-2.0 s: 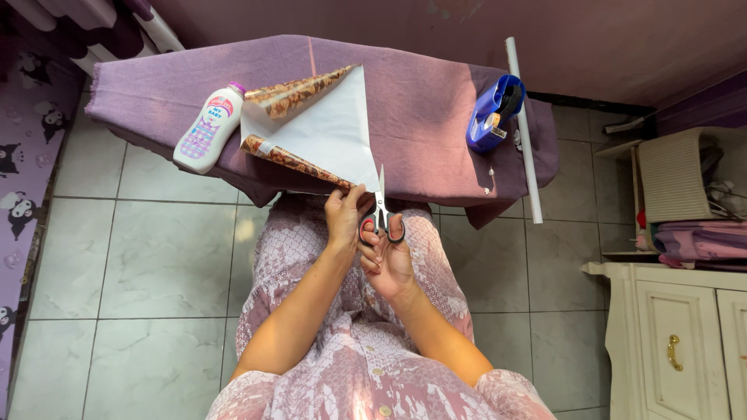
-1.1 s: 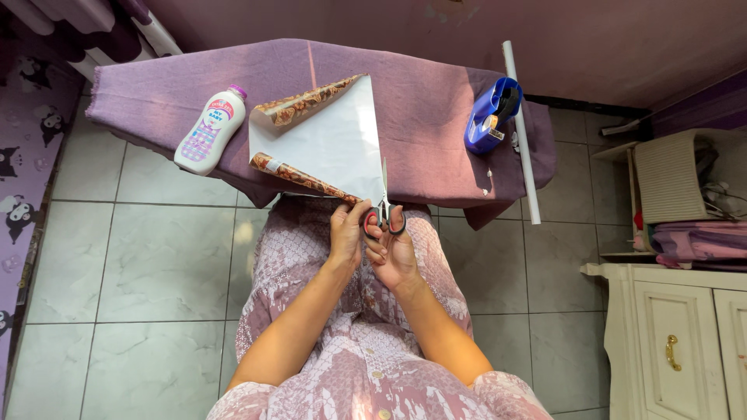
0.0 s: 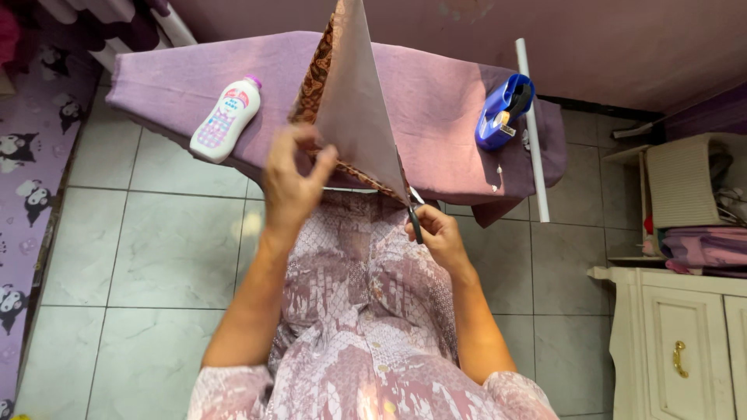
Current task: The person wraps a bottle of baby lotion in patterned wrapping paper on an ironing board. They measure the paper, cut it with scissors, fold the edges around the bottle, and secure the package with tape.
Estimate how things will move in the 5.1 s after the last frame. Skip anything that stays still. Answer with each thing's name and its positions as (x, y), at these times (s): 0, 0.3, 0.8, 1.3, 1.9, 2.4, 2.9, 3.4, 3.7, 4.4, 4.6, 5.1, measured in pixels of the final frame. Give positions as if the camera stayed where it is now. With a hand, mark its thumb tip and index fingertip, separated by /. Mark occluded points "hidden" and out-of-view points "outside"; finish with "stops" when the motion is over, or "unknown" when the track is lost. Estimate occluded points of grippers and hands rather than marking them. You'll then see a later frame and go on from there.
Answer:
patterned wrapping paper sheet: (353, 111) (342, 120) (350, 145) (361, 194) (370, 197) (371, 187) (361, 183) (354, 181) (358, 190) (368, 204) (367, 204) (354, 204)
red and black scissors: (413, 212) (412, 220) (427, 217) (439, 244) (433, 249) (438, 247) (437, 247) (433, 241) (430, 241) (418, 230) (417, 230) (421, 222)
left hand: (328, 153)/(313, 141) (323, 93)/(295, 55) (315, 125)/(272, 45) (324, 178)/(324, 100) (329, 192)/(323, 104) (332, 190)/(328, 104) (335, 194)/(335, 111) (341, 197)/(343, 105) (347, 203)/(355, 109) (365, 213)/(384, 135) (367, 213)/(387, 139) (351, 186)/(378, 159)
right hand: (408, 226)/(409, 226) (414, 235)/(417, 233) (438, 235)/(437, 227) (442, 266)/(433, 221) (450, 272)/(425, 234) (451, 267)/(430, 238) (449, 275)/(434, 254) (445, 264)/(437, 252) (444, 266)/(437, 252) (439, 258)/(427, 245) (440, 258)/(427, 245) (441, 252)/(435, 240)

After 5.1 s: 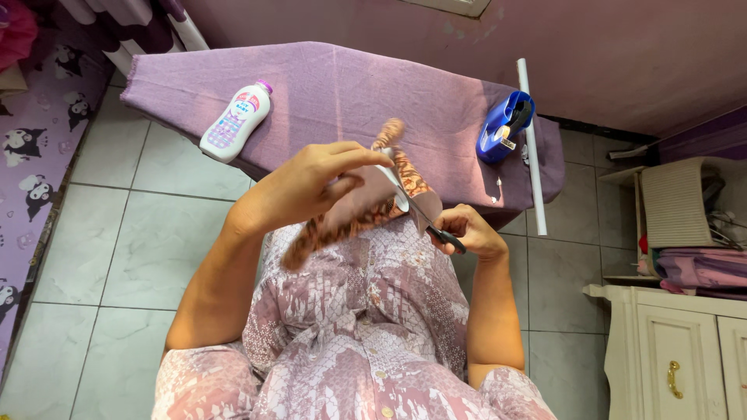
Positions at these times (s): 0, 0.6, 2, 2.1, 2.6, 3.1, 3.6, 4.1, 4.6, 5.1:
patterned wrapping paper sheet: (364, 201) (373, 210) (340, 207) (341, 205) (360, 226) (386, 229) (381, 181) (385, 180) (355, 135) (336, 124)
patterned wrapping paper offcut: hidden hidden (382, 122) (366, 108) (367, 127) (472, 147) (468, 141) stops
red and black scissors: (427, 222) (422, 225) (453, 166) (447, 155) (433, 160) stops
left hand: (361, 183)/(390, 158) (359, 208)/(390, 168) (346, 174)/(352, 129) (342, 171)/(340, 130) (356, 193)/(349, 155) (380, 193)/(370, 153) (373, 170)/(354, 146) (353, 180)/(334, 157) (292, 150)/(293, 146) (299, 148)/(287, 111)
right hand: (444, 254)/(438, 242) (441, 257)/(435, 245) (452, 188)/(448, 179) (450, 175)/(453, 168) (393, 160)/(414, 148) (484, 175)/(495, 163) (387, 205)/(403, 176) (404, 188)/(434, 141) (428, 144)/(436, 101) (387, 132)/(377, 111)

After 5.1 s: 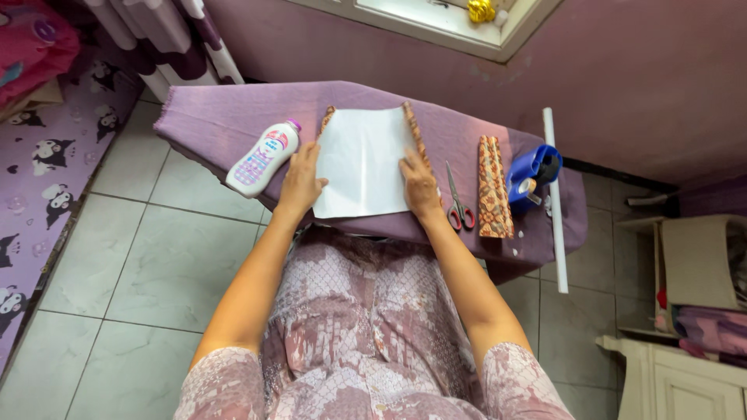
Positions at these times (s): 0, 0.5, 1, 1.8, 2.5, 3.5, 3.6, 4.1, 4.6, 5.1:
patterned wrapping paper sheet: (364, 161) (350, 146) (367, 146) (373, 155) (350, 165) (373, 166) (378, 177) (393, 194) (406, 188) (380, 150)
white baby lotion bottle: (263, 159) (258, 154) (336, 137) (358, 152) (357, 151) (392, 143) (389, 146) (397, 187) (409, 187) (394, 154)
left hand: (326, 182)/(318, 146) (301, 172)/(289, 150) (360, 156)/(327, 147) (358, 155)/(342, 152) (328, 156)/(322, 129) (332, 212)/(324, 201) (344, 220)/(334, 205) (352, 221)/(336, 200) (387, 150)/(392, 144) (396, 204)/(377, 180)
right hand: (412, 171)/(404, 151) (311, 190)/(340, 142) (329, 170)/(352, 138) (374, 179)/(380, 161) (341, 179)/(365, 148) (382, 163)/(419, 132) (376, 168)/(418, 134) (371, 206)/(423, 182) (385, 200)/(409, 193) (378, 162)/(389, 163)

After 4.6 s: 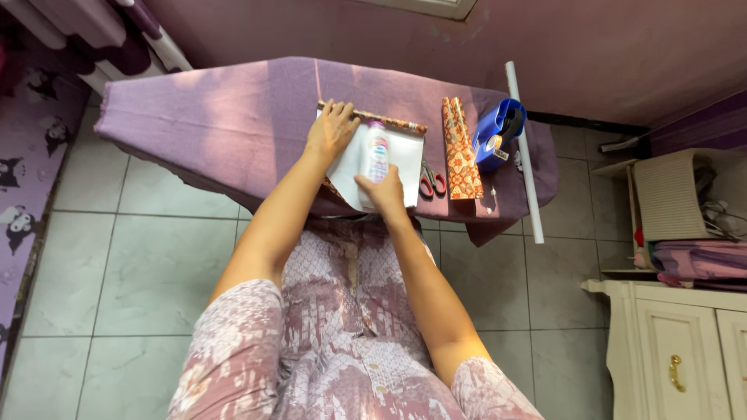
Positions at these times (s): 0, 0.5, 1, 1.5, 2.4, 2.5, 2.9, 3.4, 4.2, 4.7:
patterned wrapping paper sheet: (376, 161) (343, 126) (352, 145) (358, 157) (361, 135) (363, 135) (363, 134) (364, 138) (374, 141) (382, 133)
white baby lotion bottle: (376, 159) (357, 128) (357, 122) (369, 155) (368, 146) (368, 146) (366, 145) (363, 148) (367, 145) (375, 138)
left hand: (351, 125)/(355, 118) (368, 178)/(345, 157) (355, 196)/(357, 189) (377, 214)/(377, 206) (340, 110)/(355, 89) (342, 103)/(355, 80) (350, 92)/(357, 71) (320, 97)/(320, 76) (308, 54)/(306, 52) (331, 66)/(330, 66)
right hand: (355, 176)/(379, 165) (343, 137)/(356, 138) (349, 141)/(371, 123) (361, 168)/(392, 144) (357, 176)/(381, 145) (357, 176)/(381, 146) (357, 181)/(379, 152) (345, 194)/(351, 185) (361, 201)/(364, 203) (363, 196)/(373, 196)

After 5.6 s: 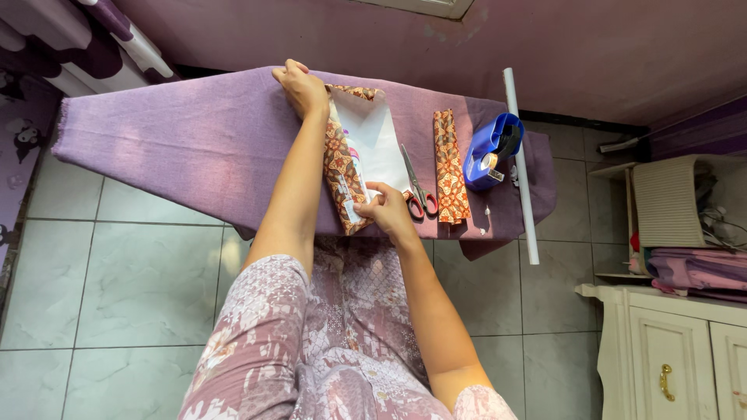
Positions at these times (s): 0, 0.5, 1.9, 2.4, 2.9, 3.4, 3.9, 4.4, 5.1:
patterned wrapping paper sheet: (364, 152) (350, 145) (342, 150) (343, 150) (336, 148) (339, 151) stops
blue tape dispenser: (493, 152) (493, 152) (493, 152) (493, 152) (493, 152) (493, 152) (493, 152) (499, 150) (449, 123)
left hand: (303, 78)/(303, 71) (342, 197)/(336, 181) (351, 218)/(340, 183) (355, 229)/(345, 182) (353, 216)/(361, 189) (346, 201)/(345, 175) (363, 198)/(350, 166) (371, 205)/(353, 168) (366, 205)/(350, 171)
right hand: (355, 206)/(364, 186) (357, 203)/(358, 181) (356, 181)/(354, 162) (361, 219)/(352, 170) (359, 205)/(347, 164) (352, 180)/(352, 169) (359, 182)/(356, 172) (480, 171)/(501, 173) (444, 152)/(457, 146)

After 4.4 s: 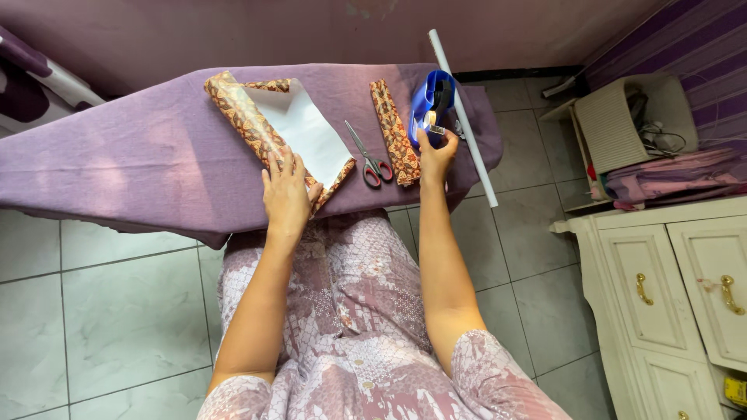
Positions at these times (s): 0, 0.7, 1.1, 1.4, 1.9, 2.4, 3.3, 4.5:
patterned wrapping paper sheet: (284, 134) (279, 135) (262, 135) stops
blue tape dispenser: (432, 108) (370, 89) (300, 114) stops
left hand: (321, 186)/(295, 154) (316, 187)/(292, 157) (315, 190)/(289, 132) (309, 192)/(299, 122) (307, 194)/(309, 122) (302, 193)/(308, 115) (303, 193)/(322, 133) (300, 192)/(324, 135)
right hand: (419, 132)/(440, 130) (376, 119)/(387, 111) (310, 146)/(322, 135) (316, 131)/(323, 133) (314, 132)/(312, 127) (317, 136)/(316, 135) (330, 149)/(329, 151) (336, 154)/(343, 127)

